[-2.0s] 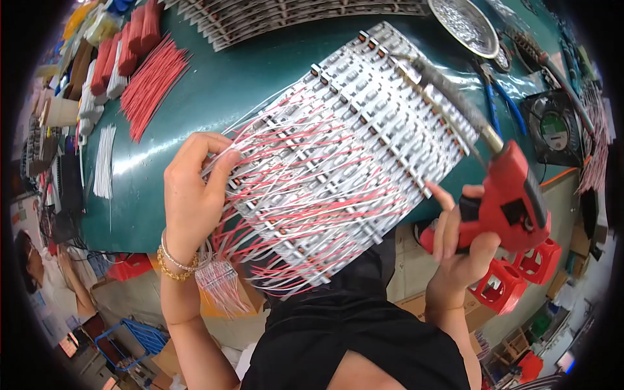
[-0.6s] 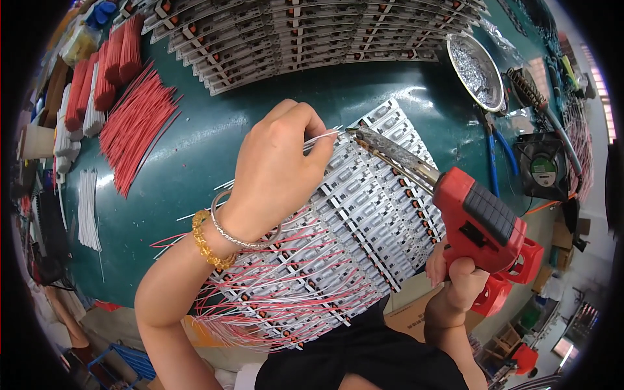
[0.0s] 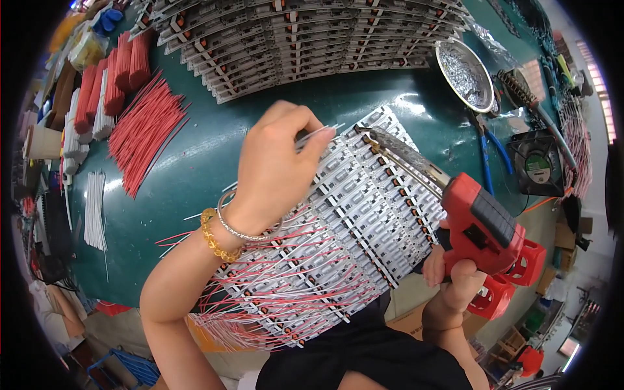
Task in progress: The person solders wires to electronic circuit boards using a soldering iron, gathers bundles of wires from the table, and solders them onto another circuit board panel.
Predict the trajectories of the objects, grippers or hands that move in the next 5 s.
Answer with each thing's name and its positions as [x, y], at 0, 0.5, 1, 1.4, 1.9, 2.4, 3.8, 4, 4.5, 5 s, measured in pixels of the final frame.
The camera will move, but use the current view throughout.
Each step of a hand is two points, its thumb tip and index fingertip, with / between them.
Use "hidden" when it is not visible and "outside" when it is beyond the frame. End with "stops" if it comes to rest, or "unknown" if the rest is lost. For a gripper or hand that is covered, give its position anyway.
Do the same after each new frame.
red soldering gun: [470, 213] [456, 216] [459, 221] [470, 223] [538, 171] [460, 234] [468, 246] [468, 247] [466, 247] [458, 248]
small bunch of white wires: [308, 139] [320, 151] [323, 152] [325, 151] [317, 149] [335, 161] [342, 166] [345, 170] [347, 174] [350, 177]
left hand: [323, 135]/[313, 137] [329, 152]/[319, 151] [332, 151]/[324, 149] [334, 151]/[325, 149] [325, 146]/[317, 146] [341, 163]/[333, 161] [343, 173]/[347, 166] [346, 171]/[346, 167] [346, 173]/[347, 171] [346, 174]/[349, 171]
right hand: [464, 265]/[446, 218] [452, 267]/[436, 233] [446, 271]/[441, 229] [463, 276]/[449, 229] [521, 189]/[518, 174] [449, 287]/[442, 242] [459, 298]/[443, 244] [459, 298]/[440, 244] [454, 298]/[439, 245] [440, 293]/[435, 262]

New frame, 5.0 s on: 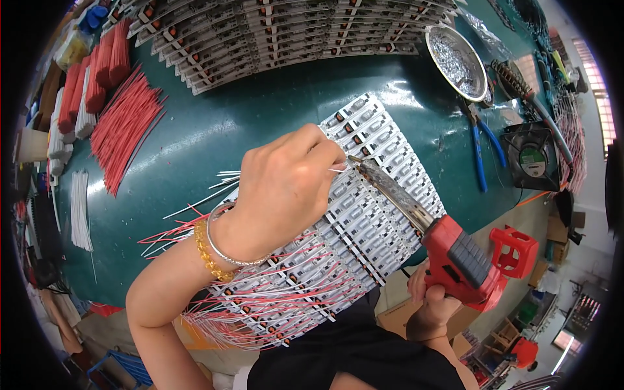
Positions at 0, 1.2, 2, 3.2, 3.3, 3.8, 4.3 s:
red soldering gun: [449, 244] [454, 249] [466, 253] [459, 255] [455, 254] [481, 233] [480, 227]
small bunch of white wires: [333, 170] [334, 167] [336, 161] [258, 179] [258, 178] [247, 155] [247, 155]
left hand: [329, 166]/[332, 163] [330, 164]/[333, 163] [328, 167]/[334, 153] [339, 178]/[337, 177] [339, 178]/[337, 177] [345, 174]/[338, 176] [90, 180]/[86, 185]
right hand: [430, 291]/[425, 257] [431, 302]/[428, 246] [453, 302]/[439, 245] [439, 302]/[434, 254] [441, 304]/[435, 250] [466, 281]/[456, 232] [470, 267]/[457, 224]

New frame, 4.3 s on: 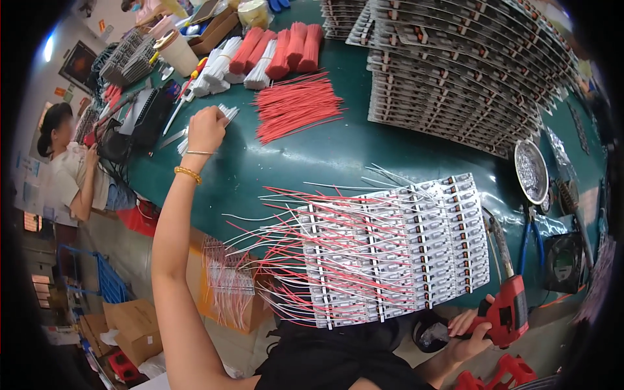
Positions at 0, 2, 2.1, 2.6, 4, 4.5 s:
red soldering gun: [509, 297] [484, 319] [484, 319] [482, 322] [481, 326] [491, 330]
bunch of white wires: [220, 119] [437, 226] [437, 227] [439, 227] [439, 226] [430, 235]
left hand: [226, 120]/[220, 121] [437, 229]/[433, 225] [437, 228]/[433, 225] [437, 229]/[434, 226] [439, 228]/[432, 225] [440, 237]/[431, 237]
right hand: [491, 325]/[492, 294] [471, 352]/[459, 323] [467, 351]/[457, 324] [460, 353]/[464, 319] [450, 353]/[462, 322] [475, 359]/[466, 320]

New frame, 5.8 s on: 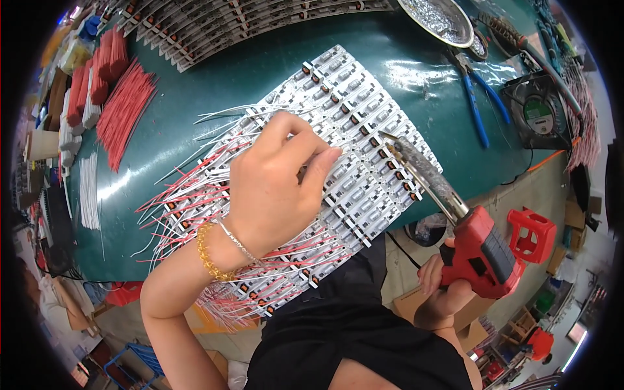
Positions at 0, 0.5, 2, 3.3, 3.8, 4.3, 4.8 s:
red soldering gun: [478, 237] [463, 243] [456, 258] [465, 264] [466, 266] [467, 267] [475, 268]
bunch of white wires: [308, 168] [326, 174] [342, 177] [348, 185] [349, 186] [347, 185] [351, 189]
left hand: [331, 155]/[320, 159] [334, 167]/[326, 166] [348, 172]/[340, 173] [352, 181]/[349, 179] [353, 181]/[348, 181] [353, 179]/[350, 179] [356, 190]/[358, 188]
right hand: [467, 292]/[441, 228] [452, 297]/[431, 254] [435, 296]/[429, 273] [457, 315]/[438, 282] [457, 318]/[439, 278] [458, 318]/[433, 304] [464, 315]/[444, 255]

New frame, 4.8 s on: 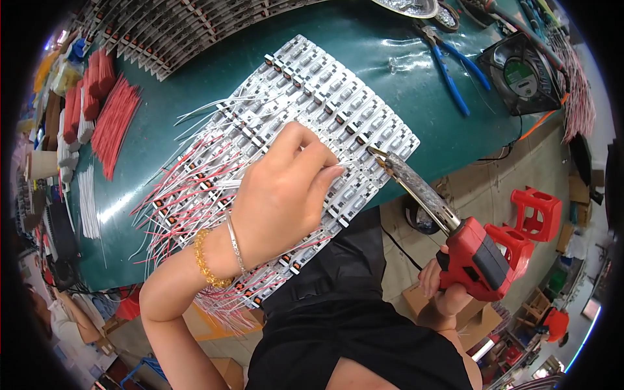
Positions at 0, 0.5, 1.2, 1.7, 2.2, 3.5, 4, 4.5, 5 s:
red soldering gun: [470, 245] [457, 249] [452, 250] [486, 245] [523, 64] [476, 257] [466, 254] [468, 257] [478, 262]
bunch of white wires: [322, 171] [325, 174] [326, 175] [331, 172] [330, 163] [302, 196] [295, 198] stops
left hand: [328, 171]/[328, 168] [335, 174]/[333, 174] [335, 174]/[330, 177] [337, 171]/[334, 171] [325, 169]/[334, 154] [311, 200]/[299, 198] [305, 203]/[294, 202] [305, 203]/[294, 203] [308, 201]/[300, 196]
right hand: [462, 296]/[436, 234] [458, 276]/[438, 274] [419, 276]/[423, 266] [471, 281]/[455, 246] [506, 82]/[491, 69] [468, 303]/[444, 240] [456, 305]/[436, 261] [457, 306]/[434, 294] [465, 307]/[441, 264]

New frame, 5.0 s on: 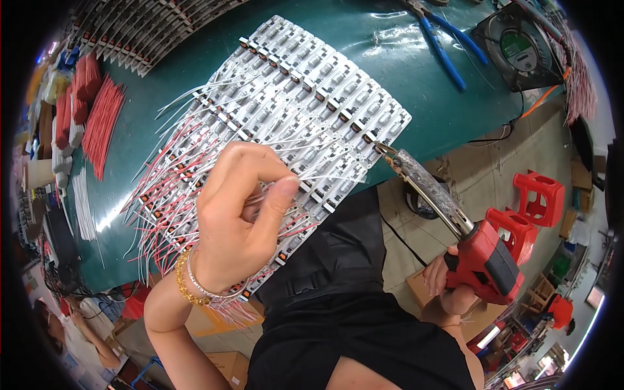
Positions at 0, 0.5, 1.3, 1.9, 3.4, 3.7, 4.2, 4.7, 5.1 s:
red soldering gun: [482, 249] [470, 254] [461, 257] [477, 251] [520, 167] [509, 149] [503, 140] [463, 114] [406, 92]
bunch of white wires: [278, 187] [297, 195] [299, 196] [300, 196] hidden hidden hidden hidden hidden
bunch of red wires: hidden hidden hidden hidden [110, 109] [96, 120] [75, 163] [178, 74] [216, 80]
left hand: [290, 187]/[281, 182] [314, 184]/[302, 181] unknown
right hand: [468, 299]/[442, 252] [466, 306]/[442, 270] [431, 285]/[434, 277] [464, 301]/[440, 266] [497, 211]/[509, 147] [494, 190]/[495, 130] [491, 181]/[480, 124] [442, 198]/[436, 117] [406, 148]/[391, 120]

